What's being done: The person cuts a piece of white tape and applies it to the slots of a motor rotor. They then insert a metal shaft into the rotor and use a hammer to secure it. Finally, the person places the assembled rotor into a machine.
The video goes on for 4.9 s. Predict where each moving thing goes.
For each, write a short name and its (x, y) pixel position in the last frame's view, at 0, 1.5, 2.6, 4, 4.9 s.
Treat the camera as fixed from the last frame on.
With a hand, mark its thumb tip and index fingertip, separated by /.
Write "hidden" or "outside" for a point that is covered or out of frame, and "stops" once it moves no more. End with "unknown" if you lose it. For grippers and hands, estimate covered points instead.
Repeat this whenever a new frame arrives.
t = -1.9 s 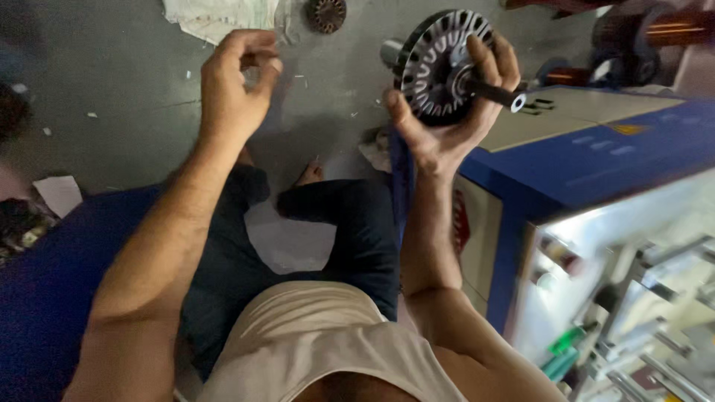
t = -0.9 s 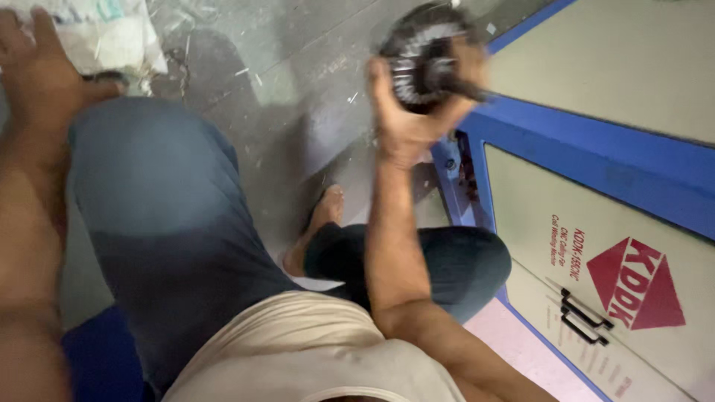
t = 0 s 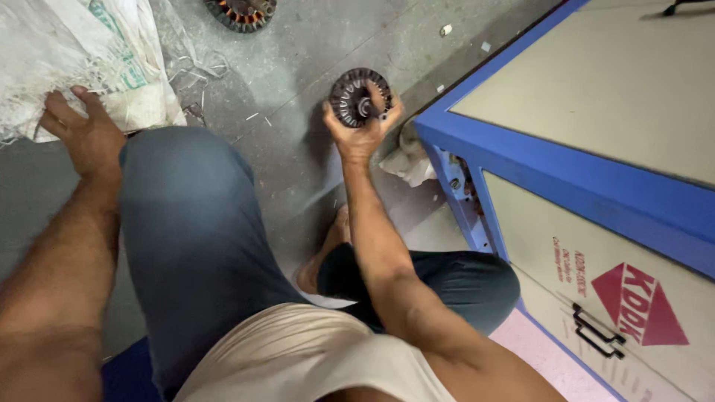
slotted motor rotor with steel shaft: (360, 98) (358, 78) (367, 80) (346, 305) outside
left hand: (120, 128)/(75, 95) (104, 106)/(60, 78) (86, 94)/(61, 95) (343, 333)/(361, 288) outside
right hand: (325, 101)/(381, 75) (322, 87)/(382, 61) (333, 89)/(393, 53) (393, 325)/(413, 292) outside

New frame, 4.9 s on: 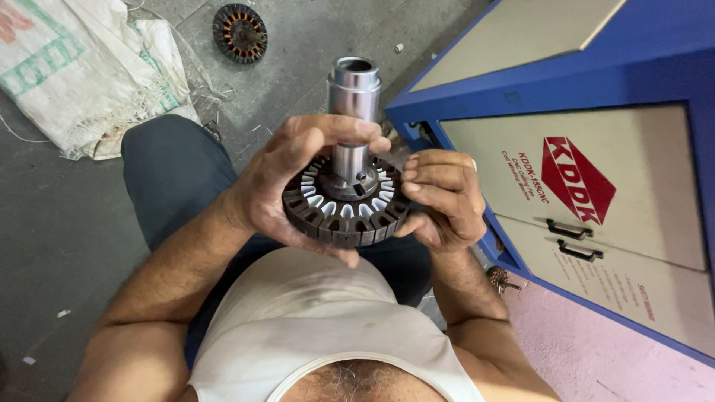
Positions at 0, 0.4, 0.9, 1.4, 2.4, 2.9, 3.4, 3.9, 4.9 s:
slotted motor rotor with steel shaft: (345, 195) (343, 198) (341, 222) (318, 173) (313, 171) (329, 157) (301, 125) (277, 120) (240, 117)
left hand: (355, 271)/(320, 137) (298, 172)/(295, 105) (340, 149)/(345, 137) (289, 86)/(293, 98) (313, 105)/(293, 107) (358, 137)/(332, 130) (332, 123)/(317, 114) (308, 120)/(293, 112) (253, 120)/(240, 110)
right hand: (393, 233)/(411, 185) (378, 235)/(393, 193) (349, 258)/(360, 226) (371, 180)/(384, 162) (329, 197)/(337, 209) (338, 168)/(339, 151) (391, 144)/(390, 125) (382, 139)/(380, 128) outside

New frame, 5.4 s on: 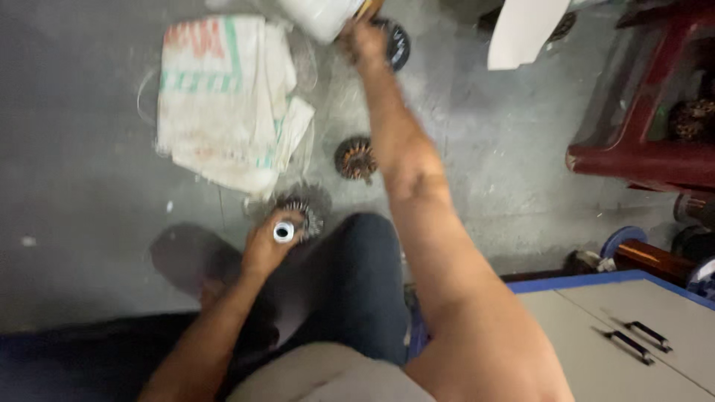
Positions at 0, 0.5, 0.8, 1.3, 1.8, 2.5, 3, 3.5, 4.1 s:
blue-headed hammer with wooden handle: (366, 9) (406, 163) (413, 285) (334, 279) (345, 258) (339, 274) (346, 279) (348, 296) (330, 255)
right hand: (326, 10)/outside (377, 148)/(419, 128) (369, 325)/(391, 299) (334, 301)/(330, 282) (345, 291)/(344, 264) (336, 297)/(333, 274) (346, 313)/(346, 294) (340, 321)/(342, 318) (336, 287)/(328, 262)

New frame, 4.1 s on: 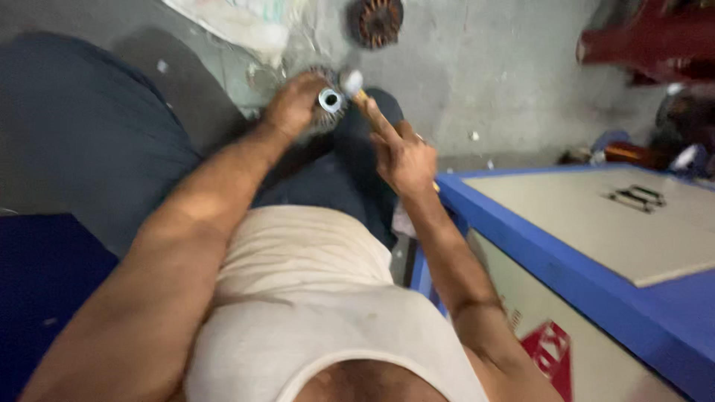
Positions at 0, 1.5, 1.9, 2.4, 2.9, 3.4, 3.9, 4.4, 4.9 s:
slotted motor rotor with steel shaft: (323, 97) (406, 64) (412, 73) (421, 80) (437, 103) (482, 92) (509, 105) (540, 116) (538, 109)
blue-headed hammer with wooden handle: (368, 108) (423, 104) (440, 153) stops
left hand: (327, 98)/(326, 74) (403, 89)/(393, 37) (410, 91)/(407, 45) (332, 8)/(379, 8) (395, 149)/(396, 93) (429, 188)/(442, 110) (478, 165)/(460, 151) (488, 164)/(467, 156) (496, 147)/(466, 145)
right hand: (376, 139)/(373, 104) (399, 102)/(411, 80) (427, 113)/(438, 92) (445, 130)/(457, 104) (467, 118)/(492, 96) (570, 49)/outside (645, 52)/outside (685, 61)/(588, 36) (646, 45)/(601, 43)

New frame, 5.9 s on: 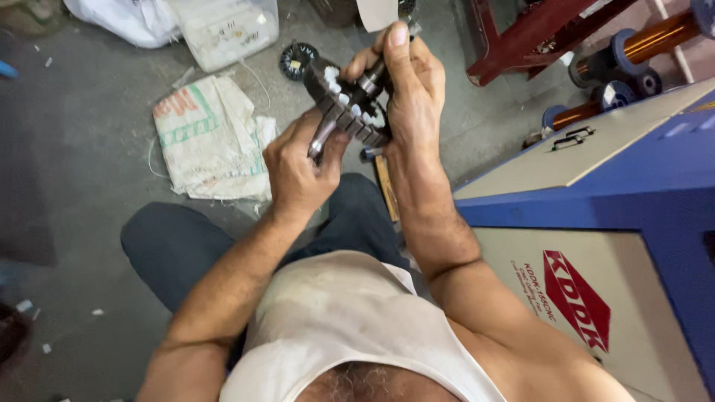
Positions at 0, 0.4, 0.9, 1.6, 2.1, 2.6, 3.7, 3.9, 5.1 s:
slotted motor rotor with steel shaft: (347, 103) (348, 94) (379, 59) (371, 81) (371, 93) (350, 132) (314, 184) stops
blue-headed hammer with wooden handle: (384, 182) (384, 182) (384, 182) (384, 182) (384, 182) (384, 182) (384, 182) (384, 182) (347, 190)
left hand: (347, 133)/(331, 111) (354, 128)/(332, 105) (268, 106)/(329, 70) (376, 160)/(346, 84) (346, 159)/(325, 111) (344, 171)/(333, 139) (316, 209)/(304, 166) (322, 210)/(307, 163) (330, 207)/(298, 166)
right hand: (404, 28)/(377, 54) outside/(375, 20) outside (388, 55)/(370, 31) (433, 40)/(407, 47) (418, 71)/(390, 85) (310, 187)/(311, 173) (364, 171)/(366, 158) (352, 200)/(349, 178)

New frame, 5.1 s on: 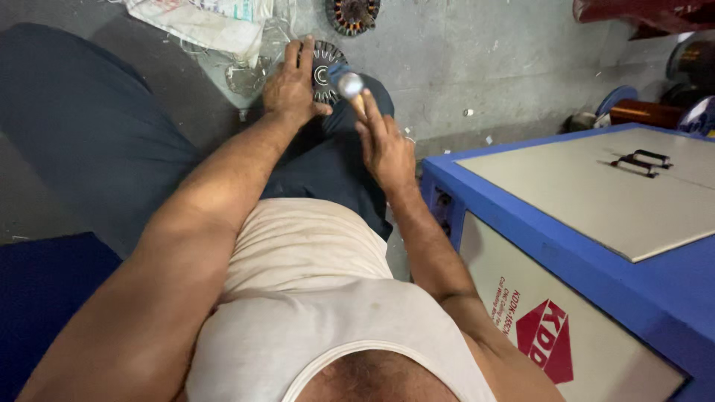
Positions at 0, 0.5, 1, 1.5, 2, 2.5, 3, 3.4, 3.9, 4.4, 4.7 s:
slotted motor rotor with steel shaft: (322, 74) (322, 70) (320, 59) (320, 59) (319, 54) (318, 58) (319, 53) (318, 57) (319, 57) (334, 64) (347, 67)
blue-headed hammer with wooden handle: (360, 108) (363, 107) (375, 93) (393, 86) (384, 80) (388, 76) (374, 79) (409, 88) (398, 106) (421, 129) (421, 129)
left hand: (329, 115)/(304, 37) (330, 107)/(300, 32) (331, 98)/(297, 20) (330, 99)/(298, 21) (331, 95)/(296, 13) (332, 97)/(297, 19) (332, 95)/(294, 17) (335, 100)/(295, 19) (324, 94)/(306, 13) (325, 111)/(342, 25) (299, 105)/(357, 32)
right hand: (362, 128)/(370, 96) (367, 130)/(374, 97) (377, 122)/(390, 89) (396, 120)/(412, 92) (384, 108)/(402, 74) (388, 104)/(408, 67) (370, 95)/(383, 59) (401, 94)/(419, 73) (398, 100)/(407, 81) (338, 133)/(367, 78) (342, 148)/(384, 92)

